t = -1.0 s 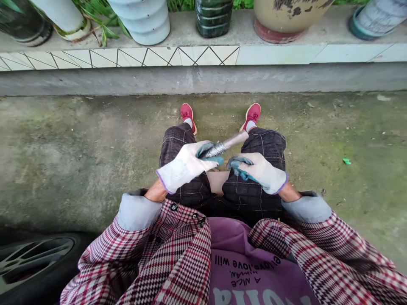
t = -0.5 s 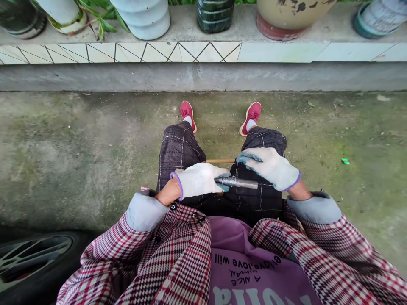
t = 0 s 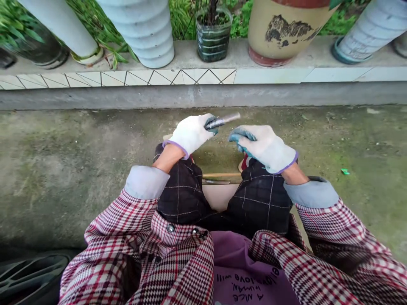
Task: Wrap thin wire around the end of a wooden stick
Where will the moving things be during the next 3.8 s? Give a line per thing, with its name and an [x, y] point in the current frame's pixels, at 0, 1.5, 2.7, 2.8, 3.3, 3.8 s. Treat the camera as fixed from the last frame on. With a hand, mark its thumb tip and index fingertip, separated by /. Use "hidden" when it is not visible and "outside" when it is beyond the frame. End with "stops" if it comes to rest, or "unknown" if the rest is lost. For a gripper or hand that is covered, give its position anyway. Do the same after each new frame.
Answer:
wooden stick with wrapped silvery end: hidden [226, 110] [240, 100] [235, 92] [226, 114] [219, 103]
thin metal wire: hidden hidden hidden [244, 106] [243, 111] [235, 108]
right hand: [235, 139]/[233, 144] [245, 100]/[239, 106] unknown

